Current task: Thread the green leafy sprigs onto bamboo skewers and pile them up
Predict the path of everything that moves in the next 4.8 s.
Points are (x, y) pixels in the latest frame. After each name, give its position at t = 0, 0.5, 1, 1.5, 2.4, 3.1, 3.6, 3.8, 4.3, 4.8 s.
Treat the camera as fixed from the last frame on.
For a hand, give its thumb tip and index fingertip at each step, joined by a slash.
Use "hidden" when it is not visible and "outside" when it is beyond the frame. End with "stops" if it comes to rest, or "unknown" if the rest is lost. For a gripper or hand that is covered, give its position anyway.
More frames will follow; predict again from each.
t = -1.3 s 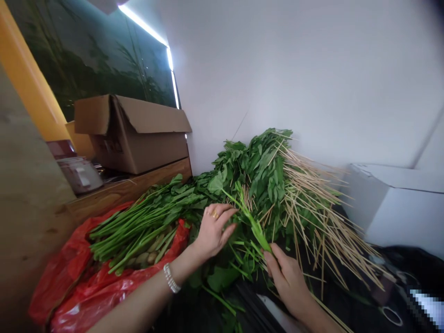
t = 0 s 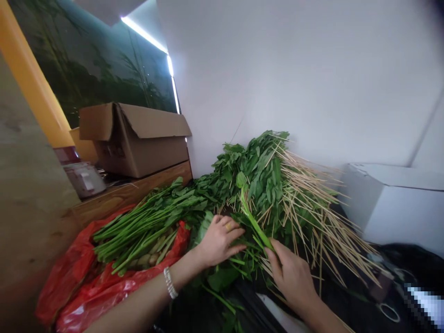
thick water spinach stalk: (255, 225) (241, 238) (249, 235) (228, 248) hidden hidden hidden hidden hidden hidden
slender water spinach stalk: hidden hidden hidden hidden hidden (273, 223) (258, 223) (252, 227) (250, 235) (244, 231)
left hand: (241, 238)/(240, 237) (222, 226)/(230, 224) (207, 202)/(216, 209) (220, 238)/(228, 237) (123, 218)/(123, 223) (263, 257)/(270, 246) (233, 238)/(234, 228) (244, 244)/(251, 235) (249, 250)/(250, 246) (222, 222)/(227, 232)
right hand: (268, 251)/(264, 242) (265, 254)/(261, 240) (264, 254)/(262, 241) (254, 273)/(251, 245) (256, 271)/(251, 246) (265, 248)/(261, 249) (262, 249)/(259, 248) (257, 253)/(256, 261) (252, 257)/(253, 268) (252, 257)/(253, 268)

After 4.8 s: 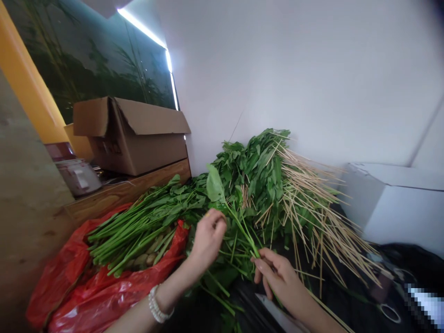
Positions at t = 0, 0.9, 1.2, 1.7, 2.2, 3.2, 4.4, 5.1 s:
slender water spinach stalk: (244, 231) (246, 234) (248, 229) (248, 236) (254, 236) (250, 246) hidden hidden
left hand: (222, 222)/(227, 232) (211, 193)/(217, 197) (223, 208)/(223, 209) (223, 218)/(223, 221) (238, 231)/(244, 226) (242, 240)/(245, 238) (123, 269)/(121, 270) (129, 234)/(128, 233)
right hand: (253, 258)/(253, 269) (263, 255)/(259, 257) (265, 255)/(261, 251) (264, 257)/(259, 255) (260, 251)/(255, 260) (257, 253)/(253, 267) (257, 263)/(248, 268) (257, 260)/(248, 270)

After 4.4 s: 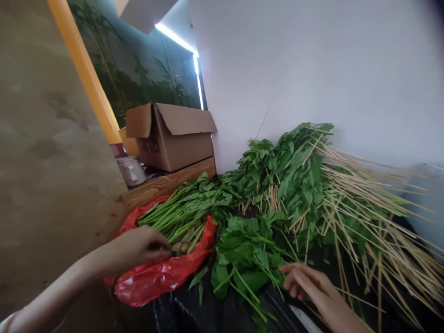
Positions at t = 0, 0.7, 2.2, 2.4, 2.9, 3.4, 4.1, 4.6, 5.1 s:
leafy water spinach stalk: hidden hidden (286, 230) (285, 230) (285, 230) (285, 234) (285, 234) (287, 241) (280, 249)
left hand: (167, 252)/(165, 252) (170, 221)/(168, 221) (283, 235)/(279, 236) (271, 233)/(275, 228) (278, 247)/(278, 248) (276, 237)/(282, 231) (244, 184)/(250, 189) (267, 233)/(279, 226) (271, 249)/(272, 244)
right hand: (294, 270)/(282, 273) (294, 267)/(282, 275) (293, 259)/(290, 262) (295, 259)/(292, 262) (294, 260)/(292, 264) (292, 260)/(295, 263) (304, 253)/(301, 256) (299, 258)/(295, 265) (299, 261)/(297, 271)

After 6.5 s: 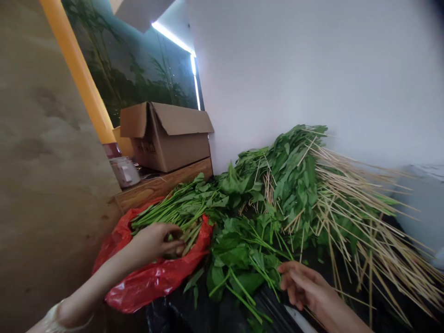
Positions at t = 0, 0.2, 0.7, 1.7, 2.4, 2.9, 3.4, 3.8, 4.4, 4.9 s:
long water spinach stalk: hidden hidden (164, 160) (263, 224) (264, 223) (263, 233) (265, 223) (269, 217) (270, 229) (272, 224)
right hand: (289, 269)/(279, 273) (289, 269)/(280, 273) (290, 267)/(280, 272) (290, 264)/(288, 276) (288, 265)/(288, 276) (286, 266)/(283, 274) (292, 258)/(288, 271) (297, 258)/(291, 268) (294, 260)/(287, 276) (297, 257)/(293, 270)

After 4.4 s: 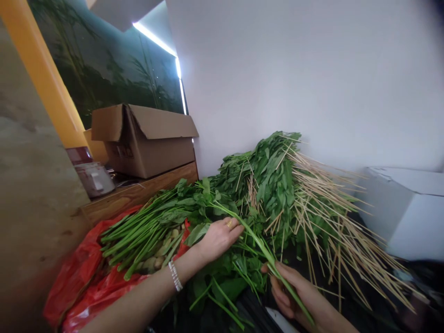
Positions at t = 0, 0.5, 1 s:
left hand: (238, 233)/(240, 231) (214, 204)/(218, 210) (227, 222)/(233, 220)

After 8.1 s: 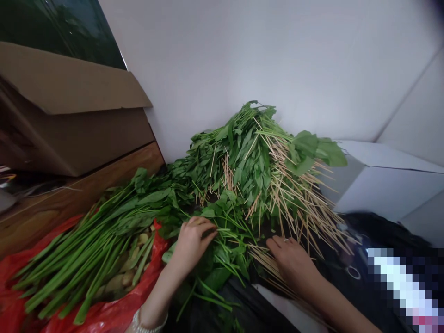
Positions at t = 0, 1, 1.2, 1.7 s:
bamboo skewer: hidden (297, 261) (282, 247) (254, 246)
broad-leaved green sprig: hidden (271, 272) (259, 254) (235, 258)
small green leafy sprig: (223, 230) (236, 219) (232, 223) (222, 219)
left hand: (216, 231)/(218, 230) (228, 232)/(231, 228) (233, 232)/(234, 232) (221, 232)/(220, 228)
right hand: (282, 253)/(270, 252) (330, 282)/(319, 280) (304, 267)/(294, 262) (284, 272)/(272, 260)

